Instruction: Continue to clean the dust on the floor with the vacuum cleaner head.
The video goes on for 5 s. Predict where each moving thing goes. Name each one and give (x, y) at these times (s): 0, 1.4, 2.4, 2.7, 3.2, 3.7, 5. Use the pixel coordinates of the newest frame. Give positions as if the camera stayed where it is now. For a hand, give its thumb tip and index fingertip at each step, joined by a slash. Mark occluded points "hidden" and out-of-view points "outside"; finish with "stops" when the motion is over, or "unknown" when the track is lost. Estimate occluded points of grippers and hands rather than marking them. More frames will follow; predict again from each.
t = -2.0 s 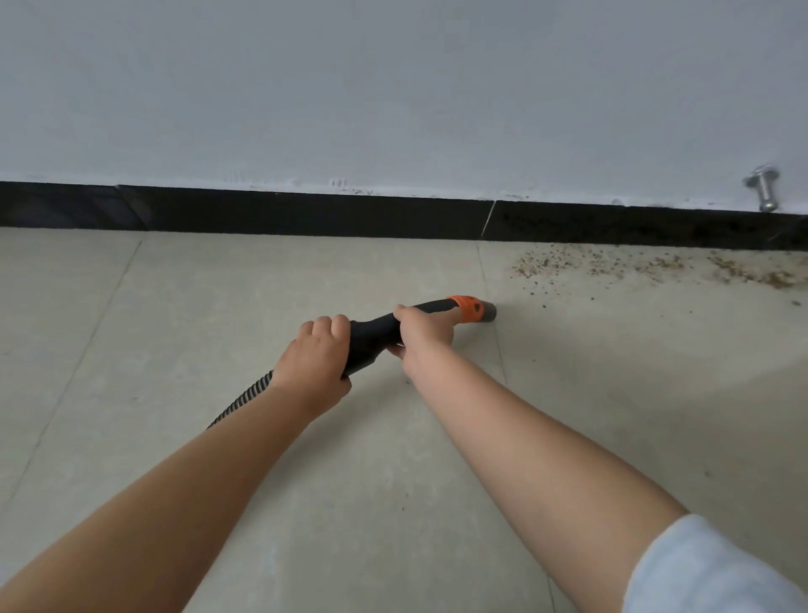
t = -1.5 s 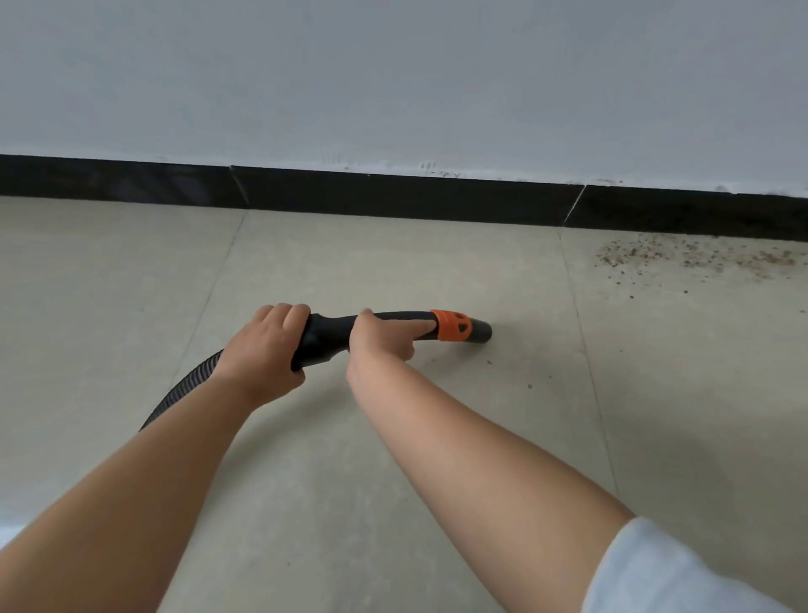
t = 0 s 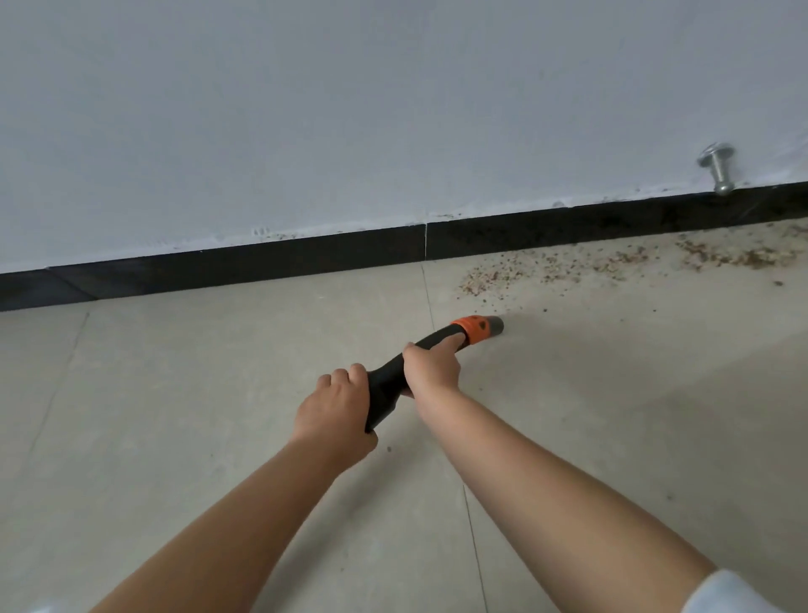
black vacuum hose handle with orange collar: (410, 363) (370, 308) (370, 295) (407, 290) (447, 283) (500, 278) (245, 327)
left hand: (367, 416)/(359, 381) (342, 362)/(325, 333) (345, 347)/(326, 320) (382, 338)/(362, 309) (423, 327)/(404, 303) (477, 319)/(458, 289) (199, 386)/(178, 360)
right hand: (410, 345)/(462, 333) (364, 300)/(402, 285) (367, 291)/(414, 271) (405, 283)/(443, 267) (450, 271)/(486, 263) (496, 267)/(529, 255) (229, 318)/(302, 305)

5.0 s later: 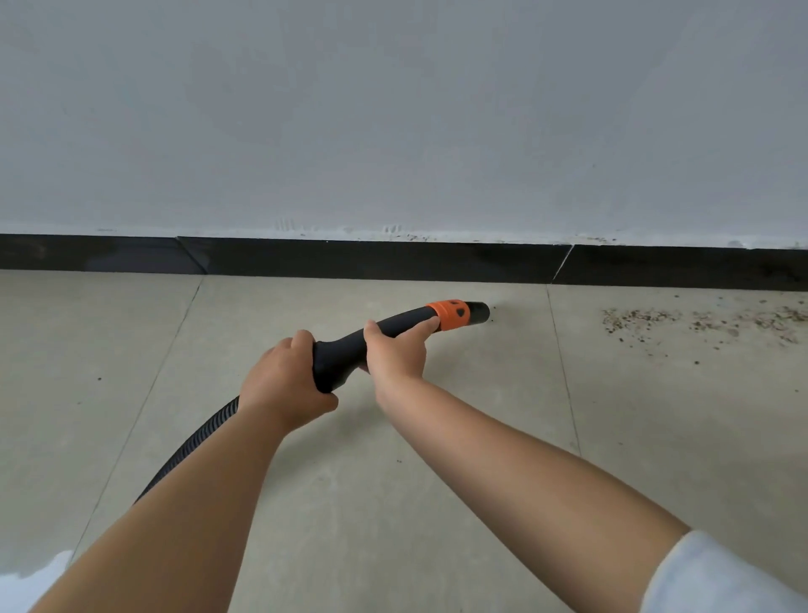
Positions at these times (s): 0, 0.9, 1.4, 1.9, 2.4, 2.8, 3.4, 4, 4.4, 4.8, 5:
black vacuum hose handle with orange collar: (379, 332) (539, 307) (648, 303) (674, 300) (546, 310) (486, 321) (591, 322) (696, 325) (691, 320) (547, 311) (510, 324)
left hand: (326, 389)/(310, 357) (502, 345)/(486, 313) (613, 338)/(591, 307) (638, 330)/(617, 301) (496, 356)/(481, 323) (436, 359)/(424, 323) (550, 360)/(534, 328) (658, 363)/(636, 328) (652, 359)/(628, 324) (492, 358)/(482, 321) (454, 363)/(448, 328)
right hand: (366, 320)/(435, 315) (539, 294)/(570, 290) (648, 290)/(680, 288) (682, 284)/(730, 288) (543, 299)/(598, 304) (482, 307)/(534, 315) (590, 309)/(628, 311) (693, 313)/(731, 314) (689, 306)/(729, 306) (541, 300)/(605, 307) (499, 309)/(563, 320)

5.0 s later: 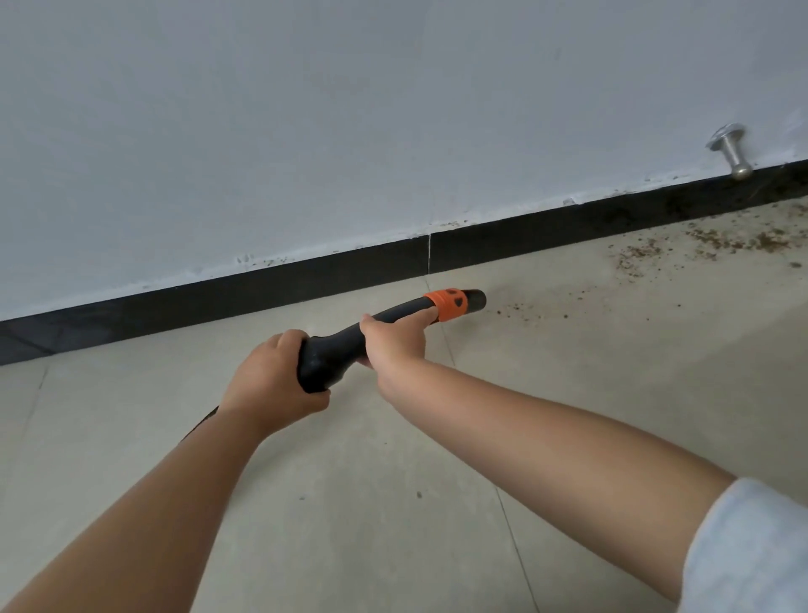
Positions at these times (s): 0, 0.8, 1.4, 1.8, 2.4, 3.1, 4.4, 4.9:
black vacuum hose handle with orange collar: (374, 329) (445, 322) (554, 299) (569, 298) (408, 332) (523, 332) (490, 368) (624, 334)
left hand: (323, 385)/(311, 350) (408, 368)/(390, 341) (531, 342)/(505, 314) (541, 336)/(516, 308) (369, 385)/(351, 349) (494, 374)/(473, 344) (438, 412)/(426, 377) (594, 379)/(569, 345)
right hand: (359, 317)/(430, 311) (436, 312)/(481, 303) (540, 291)/(566, 283) (558, 287)/(587, 278) (398, 321)/(464, 311) (518, 318)/(561, 309) (490, 359)/(535, 350) (626, 313)/(650, 314)

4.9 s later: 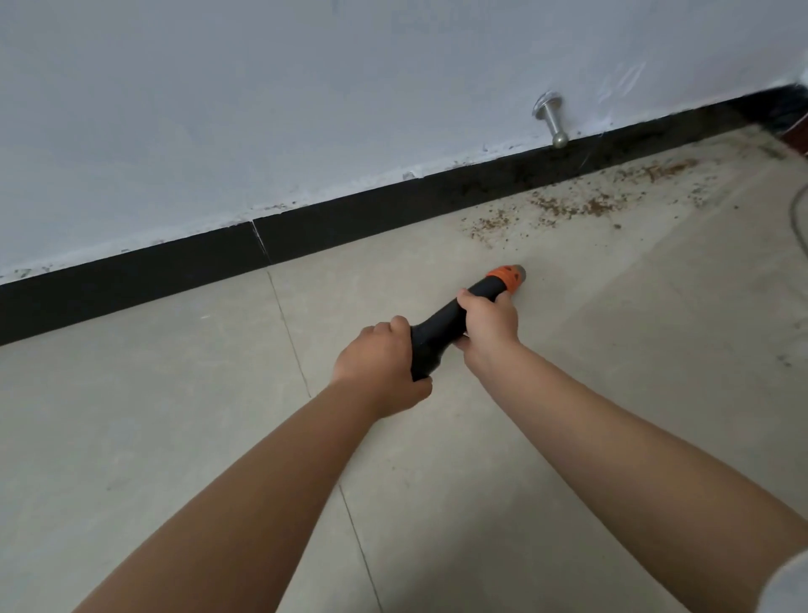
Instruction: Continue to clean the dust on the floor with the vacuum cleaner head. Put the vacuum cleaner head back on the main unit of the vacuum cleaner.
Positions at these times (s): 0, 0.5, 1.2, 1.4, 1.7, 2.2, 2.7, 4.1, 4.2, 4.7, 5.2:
black vacuum hose handle with orange collar: (456, 313) (446, 304) outside hidden hidden hidden hidden hidden hidden hidden hidden
left hand: (426, 365)/(403, 332) (413, 359)/(390, 326) outside unknown
right hand: (457, 292)/(486, 288) (450, 279)/(499, 275) outside/(106, 329) unknown

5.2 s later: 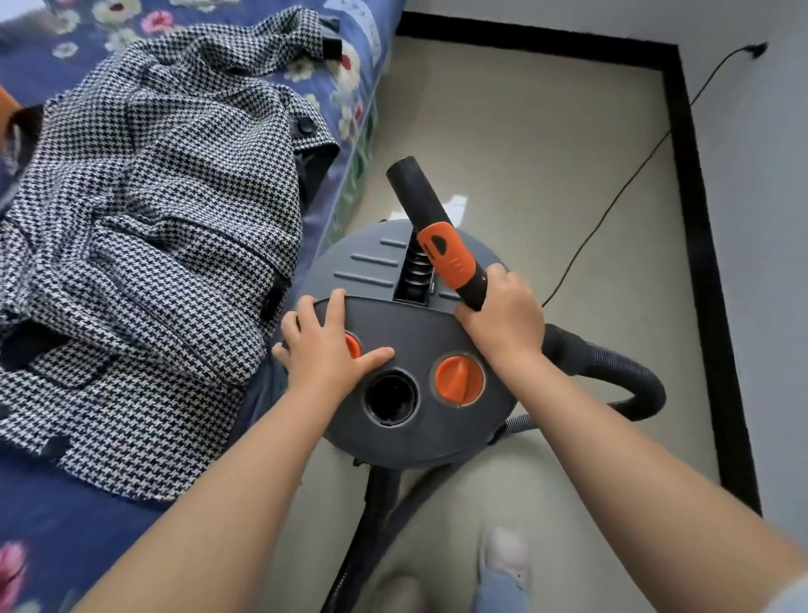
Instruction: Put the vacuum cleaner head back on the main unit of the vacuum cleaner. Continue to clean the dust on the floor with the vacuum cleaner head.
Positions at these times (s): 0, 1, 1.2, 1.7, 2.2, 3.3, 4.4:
black vacuum hose handle with orange collar: (475, 291) (493, 410) (500, 431) (549, 474) outside hidden outside
gray canister vacuum main unit: (407, 344) (401, 415) (402, 422) (402, 426) (402, 426) hidden hidden
left hand: (388, 341)/(336, 285) (349, 445)/(307, 395) (334, 461)/(310, 446) (320, 464)/(331, 435) outside outside outside
right hand: (458, 296)/(484, 283) (479, 416)/(505, 391) (481, 432)/(510, 406) (527, 472)/(564, 457) outside unknown

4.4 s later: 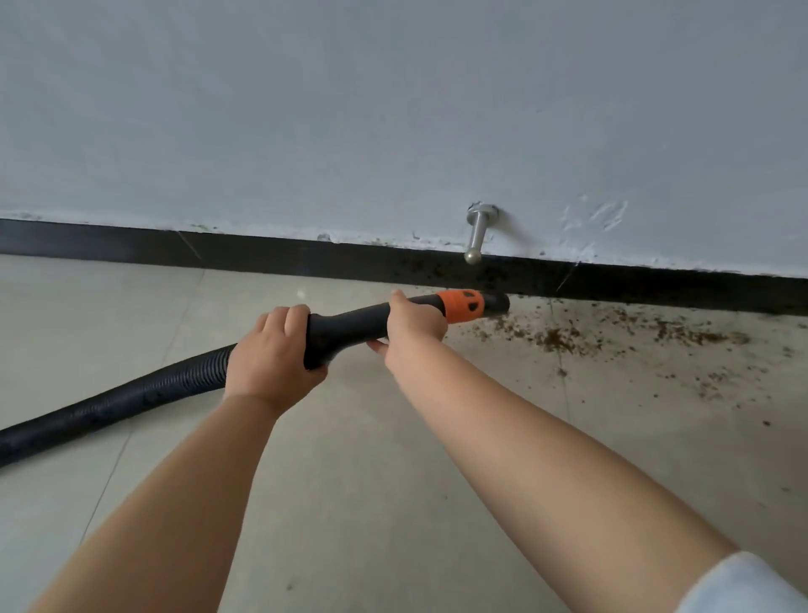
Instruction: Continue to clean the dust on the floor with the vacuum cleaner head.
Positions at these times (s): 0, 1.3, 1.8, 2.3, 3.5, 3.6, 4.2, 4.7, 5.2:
black vacuum hose handle with orange collar: (385, 319) (293, 309) (346, 309) (413, 308) (587, 320) (595, 322) (518, 323) (313, 320) (331, 314)
left hand: (318, 372)/(301, 329) (242, 354)/(222, 320) (300, 347)/(283, 318) (373, 342)/(357, 307) (554, 354)/(538, 306) (561, 356)/(547, 308) (461, 354)/(455, 317) (242, 383)/(228, 348) (273, 359)/(262, 325)
right hand: (385, 294)/(408, 314) (297, 291)/(323, 297) (354, 287)/(382, 298) (419, 287)/(444, 300) (592, 305)/(602, 315) (602, 307)/(613, 315) (527, 304)/(546, 314) (318, 301)/(349, 308) (341, 295)/(369, 305)

